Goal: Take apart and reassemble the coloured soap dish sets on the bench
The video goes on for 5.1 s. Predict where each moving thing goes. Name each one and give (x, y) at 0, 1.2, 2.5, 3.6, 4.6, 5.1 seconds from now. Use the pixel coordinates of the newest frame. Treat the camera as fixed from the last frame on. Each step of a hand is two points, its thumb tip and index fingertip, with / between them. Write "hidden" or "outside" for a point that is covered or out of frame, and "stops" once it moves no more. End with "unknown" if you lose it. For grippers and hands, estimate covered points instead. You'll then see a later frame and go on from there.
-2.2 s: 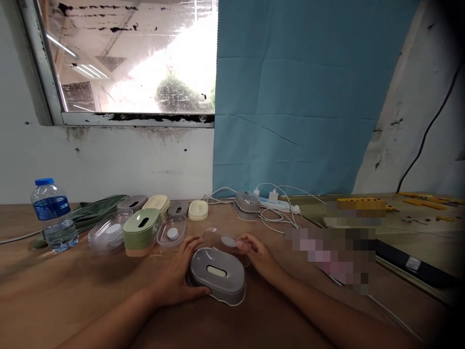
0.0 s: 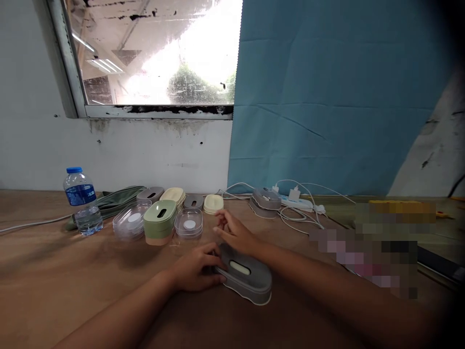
grey slotted soap dish shell: (244, 272) (253, 266) (201, 197) stops
cream soap dish base: (240, 269) (260, 284) (263, 257) (260, 256) stops
left hand: (225, 283)/(230, 274) (234, 294)/(240, 276) (202, 206)/(200, 203) (199, 205)/(198, 201) unknown
right hand: (216, 229)/(214, 217) (276, 263)/(257, 231) (264, 294)/(255, 262) (263, 292)/(255, 263) stops

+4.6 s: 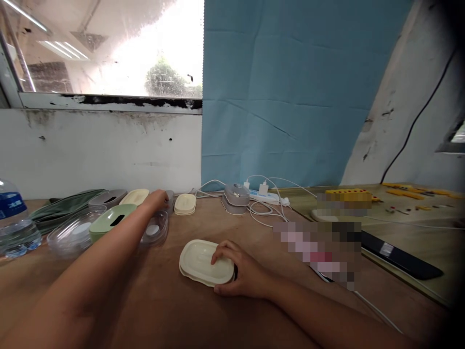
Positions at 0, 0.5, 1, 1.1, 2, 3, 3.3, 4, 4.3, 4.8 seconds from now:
grey slotted soap dish shell: (169, 199) (170, 200) (162, 200) stops
cream soap dish base: (206, 263) (205, 263) (202, 264) (205, 256) (179, 201) stops
clear soap dish lid: (237, 193) (237, 193) (237, 193) (237, 193) (237, 193) (233, 191) (232, 191) (199, 242) (196, 251) (204, 236)
grey slotted soap dish shell: (237, 198) (237, 198) (237, 198) (237, 198) (237, 198) (233, 196) (232, 196) (198, 252) (195, 263) (197, 266)
cream soap dish base: hidden hidden hidden hidden hidden hidden hidden (198, 250) (196, 259) (198, 264)
right hand: (219, 294)/(213, 266) (220, 294)/(213, 265) (232, 280)/(216, 266) (230, 275)/(219, 270) (182, 212)/(183, 205) (212, 199)/(214, 182) (231, 196)/(240, 187) (212, 259)/(212, 243) (213, 271)/(212, 251) (223, 244)/(221, 230)

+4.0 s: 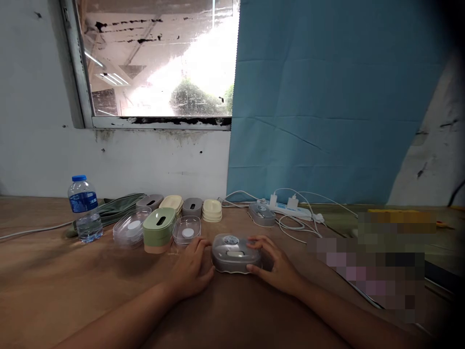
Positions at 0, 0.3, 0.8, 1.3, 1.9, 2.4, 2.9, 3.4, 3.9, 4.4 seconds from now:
clear soap dish lid: (235, 247) (236, 255) (242, 242) (251, 255) (235, 250) (190, 227) stops
grey slotted soap dish shell: (235, 257) (236, 265) (240, 267) (246, 272) (244, 272) (244, 272) (242, 269) (239, 268) (238, 273) (236, 273)
cream soap dish base: (235, 255) (235, 262) (238, 266) (244, 267) (245, 287) (245, 287) (240, 267) (236, 266) (235, 270) (233, 271)
left hand: (211, 269)/(215, 247) (218, 281)/(216, 245) (216, 279)/(215, 244) (213, 276)/(227, 271) (214, 273)/(225, 270) (184, 237)/(193, 230) (190, 243)/(194, 234) (190, 240)/(193, 227) (216, 297)/(231, 273) (218, 285)/(223, 277)
right hand: (250, 265)/(249, 250) (253, 276)/(250, 257) (262, 251)/(258, 239) (265, 238)/(265, 234) (264, 237)/(262, 243) (260, 250)/(259, 251) (269, 295)/(241, 261) (262, 301)/(242, 261) (261, 304)/(241, 268) (260, 308)/(241, 266)

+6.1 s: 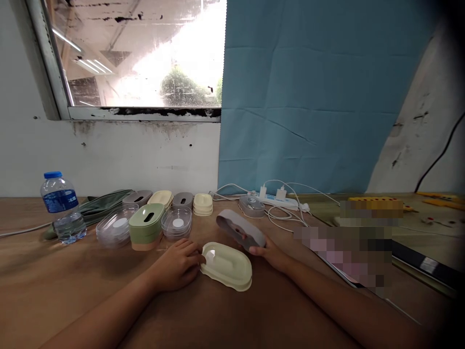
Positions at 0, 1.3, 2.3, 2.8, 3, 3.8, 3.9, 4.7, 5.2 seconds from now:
grey slotted soap dish shell: (240, 230) (239, 221) (178, 195) stops
cream soap dish base: (226, 266) (226, 265) (211, 263) (214, 263) (215, 264) (209, 249) (208, 246) (210, 194) (200, 197)
left hand: (198, 267)/(208, 264) (198, 265)/(209, 262) (197, 266)/(206, 261) (197, 266)/(207, 261) (197, 266)/(207, 261) (203, 266)/(208, 263) (202, 265)/(208, 261) (175, 237)/(188, 228) (179, 239)/(189, 230)
right hand: (250, 249)/(242, 237) (241, 235)/(236, 222) (182, 200)/(181, 196) (183, 201)/(182, 197) (183, 201)/(182, 198) (238, 251)/(223, 245) (229, 272)/(214, 255) (216, 205)/(214, 203) (205, 208)/(204, 202)

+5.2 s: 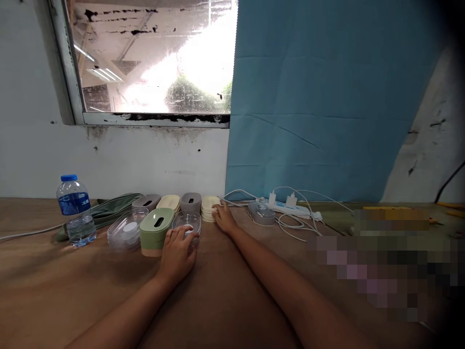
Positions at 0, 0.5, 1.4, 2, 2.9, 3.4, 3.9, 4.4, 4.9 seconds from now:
clear soap dish lid: (261, 208) (261, 208) (256, 209) (257, 211) (247, 259) (257, 229) (260, 251) (187, 222) (189, 224)
grey slotted soap dish shell: (261, 214) (261, 214) (256, 215) (258, 216) (252, 273) (255, 273) (274, 288) (274, 288) (268, 282)
cream soap dish base: hidden hidden hidden hidden (247, 269) (248, 269) (266, 298) (266, 298) (250, 271)
left hand: (191, 245)/(201, 237) (191, 247)/(199, 236) (186, 245)/(199, 236) (187, 243)/(200, 235) (216, 282)/(226, 271) (216, 279)/(228, 268) (253, 276)/(255, 275) (188, 234)/(195, 228) (233, 291)/(241, 271)
right hand: (214, 213)/(213, 207) (216, 220)/(214, 209) (256, 225)/(251, 211) (257, 223)/(263, 213) (270, 289)/(263, 261) (283, 233)/(274, 230) (275, 238)/(270, 233) (275, 239)/(273, 240) (270, 306)/(248, 253)

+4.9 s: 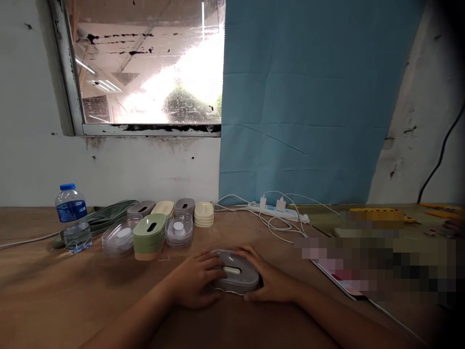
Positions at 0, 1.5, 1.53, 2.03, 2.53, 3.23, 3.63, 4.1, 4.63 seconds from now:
grey slotted soap dish shell: (235, 272) (254, 225) (253, 225) (253, 224) (258, 225) (249, 230) (211, 237) (204, 237) (204, 235)
cream soap dish base: (232, 270) (219, 262) (219, 262) (224, 266) (207, 205) stops
left hand: (217, 289)/(226, 271) (214, 270)/(224, 260) (218, 274)/(226, 264) (229, 289)/(235, 288) (209, 210)/(208, 215) (208, 218)/(212, 216) (194, 271)/(197, 273) (183, 270)/(186, 271) (180, 269)/(180, 271)
right hand: (250, 303)/(234, 254) (260, 239)/(260, 233) (259, 240)/(259, 232) (260, 242)/(261, 233) (262, 242)/(261, 234) (255, 246)/(255, 237) (219, 254)/(212, 243) (215, 254)/(205, 239) (220, 258)/(210, 239)

